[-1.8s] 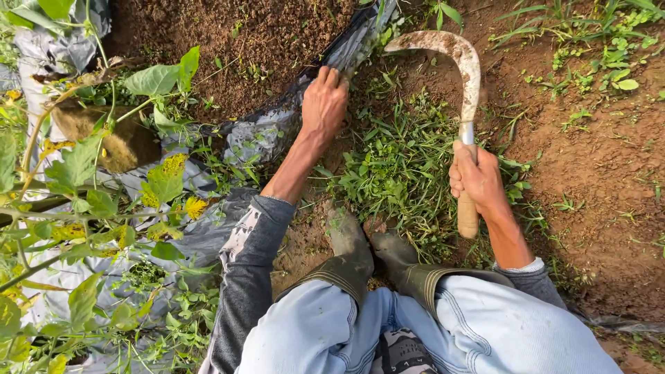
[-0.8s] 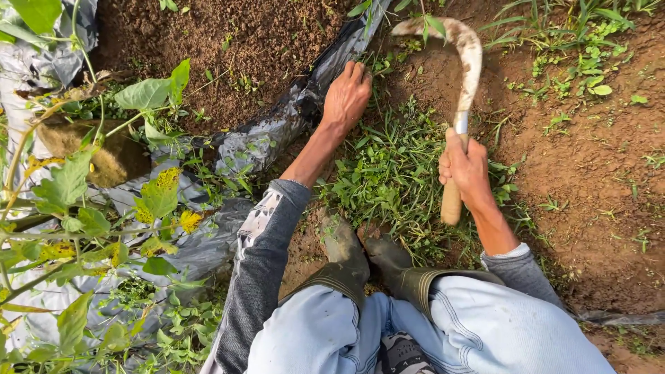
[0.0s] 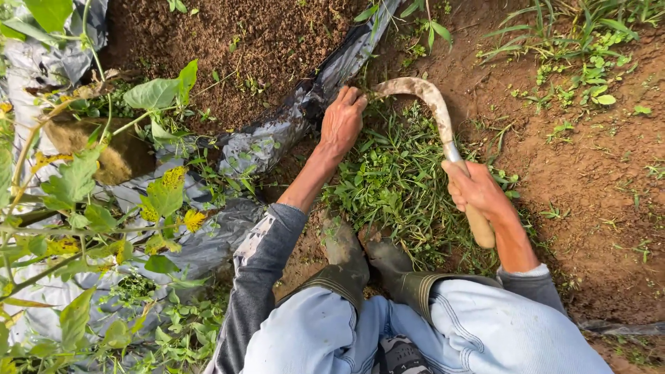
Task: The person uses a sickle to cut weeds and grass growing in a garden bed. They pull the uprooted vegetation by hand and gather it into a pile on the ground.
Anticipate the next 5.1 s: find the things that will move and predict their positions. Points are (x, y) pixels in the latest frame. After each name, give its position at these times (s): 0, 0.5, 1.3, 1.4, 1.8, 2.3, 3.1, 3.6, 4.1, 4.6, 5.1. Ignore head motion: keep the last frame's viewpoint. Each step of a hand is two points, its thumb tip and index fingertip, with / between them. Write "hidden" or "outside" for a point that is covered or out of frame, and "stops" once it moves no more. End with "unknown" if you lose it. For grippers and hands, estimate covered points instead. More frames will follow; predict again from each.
curved sickle with wooden handle: (447, 138) (458, 117) (436, 149) (457, 137) (462, 125) (444, 137) (499, 122) (494, 105) (478, 135) (627, 186) (567, 200)
left hand: (356, 104)/(363, 103) (355, 136)/(355, 136) (355, 154)/(363, 150) (354, 139)/(361, 133) (351, 111)/(353, 109) (359, 130)/(363, 129) (373, 59)/(369, 58) (397, 92)/(398, 95) (394, 81)/(402, 70) (423, 137)/(421, 132) (409, 147)/(410, 140)
right hand: (449, 163)/(447, 182) (450, 145)/(442, 161) (444, 175)/(446, 189) (453, 162)/(450, 178) (452, 154)/(446, 167) (448, 168)/(447, 180) (477, 148)/(477, 163) (479, 130)/(466, 146) (470, 161)/(466, 179) (592, 201)/(564, 197) (538, 217)/(519, 218)

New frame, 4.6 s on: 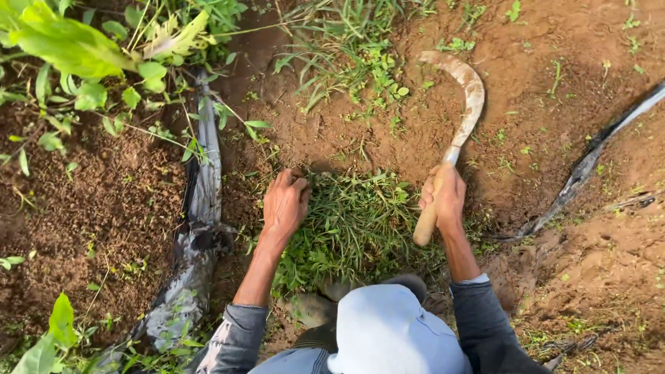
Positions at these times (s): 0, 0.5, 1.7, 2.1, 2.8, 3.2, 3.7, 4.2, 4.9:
curved sickle with wooden handle: (458, 141) (434, 173) (420, 194) (422, 162) (417, 167) (411, 162) (418, 175) (414, 171) (431, 145)
left hand: (309, 193)/(305, 191) (302, 212)/(300, 206) (337, 216)/(337, 204) stops
right hand: (447, 165)/(431, 173) (426, 198)/(416, 206) (417, 217)/(414, 229) (410, 180)/(403, 191) (407, 190)/(404, 196) (404, 185)/(400, 191) (408, 198)/(408, 204) (405, 193)/(403, 200) (423, 169)/(411, 177)

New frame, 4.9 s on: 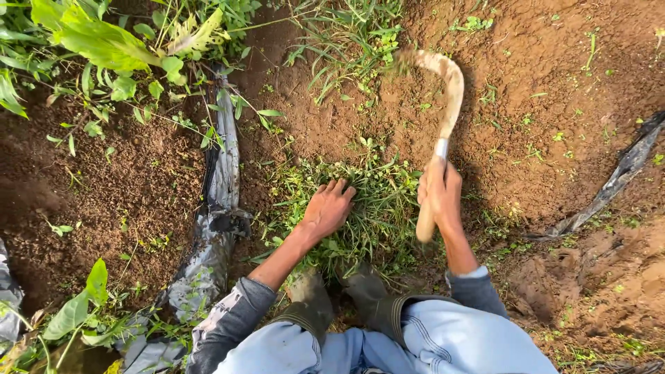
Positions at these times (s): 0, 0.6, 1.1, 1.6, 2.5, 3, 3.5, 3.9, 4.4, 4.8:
curved sickle with wooden handle: (445, 135) (442, 115) (424, 80) (420, 87) (428, 119) (430, 144) (444, 114) (438, 129) (424, 125) (421, 133)
left hand: (351, 209)/(352, 199) (351, 208)/(353, 196) (351, 207)/(351, 196) (352, 208)/(352, 197) (352, 208)/(352, 197) (351, 209)/(352, 197) (359, 172)/(358, 175) (381, 88)/(365, 61) (355, 93)/(362, 85) (357, 90)/(364, 90)
right hand: (436, 160)/(424, 170) (427, 141)/(418, 149) (412, 103)/(404, 113) (410, 112)/(401, 121) (418, 142)/(410, 153) (421, 167)/(416, 181) (428, 141)/(421, 146) (423, 155)/(419, 157) (414, 150)/(406, 162) (414, 157)/(405, 167)

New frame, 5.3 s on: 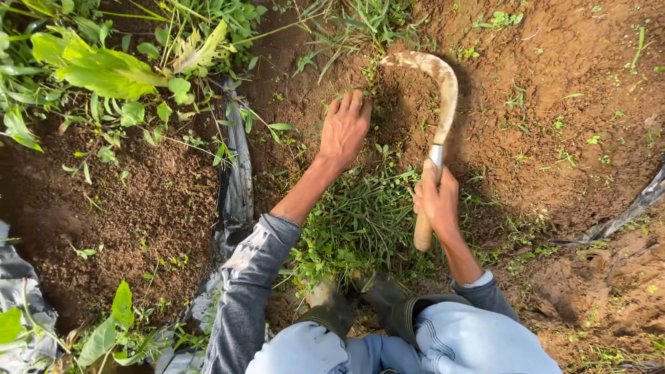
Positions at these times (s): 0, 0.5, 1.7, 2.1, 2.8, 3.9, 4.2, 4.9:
curved sickle with wooden handle: (439, 140) (413, 151) (447, 91) (433, 86) (436, 120) (445, 112) (424, 108) (425, 156)
clump of long-bladed grass: (362, 23) (362, 23) (362, 7) (351, 28) (350, 36) (334, 97) (346, 125) (346, 125)
left hand: (355, 117)/(363, 108) (328, 114)/(334, 106) (370, 45)/(395, 16) (373, 47)/(373, 46) (376, 58)/(374, 51) (354, 123)/(353, 105) (346, 60)/(353, 31) (345, 100)/(352, 101)
right hand: (428, 168)/(419, 177) (411, 174)/(402, 191) (428, 121)/(425, 130) (420, 111)/(416, 123) (423, 146)/(419, 150) (431, 136)/(421, 149) (414, 134)/(409, 150) (423, 177)/(417, 196)

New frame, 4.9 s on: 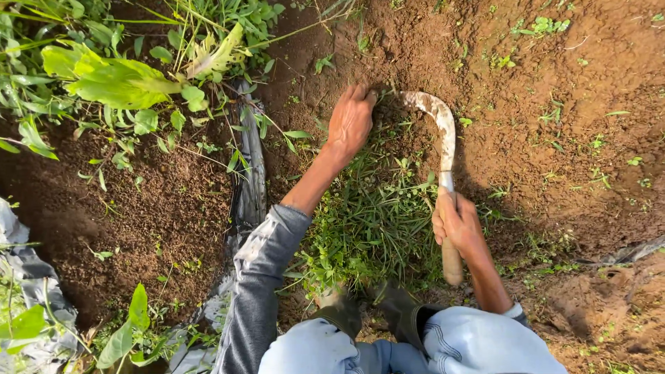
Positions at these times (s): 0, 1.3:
curved sickle with wooden handle: (447, 168) (411, 127)
left hand: (364, 103)/(371, 104) (323, 175)/(326, 178)
right hand: (443, 191)/(436, 209) (408, 151)/(404, 172)

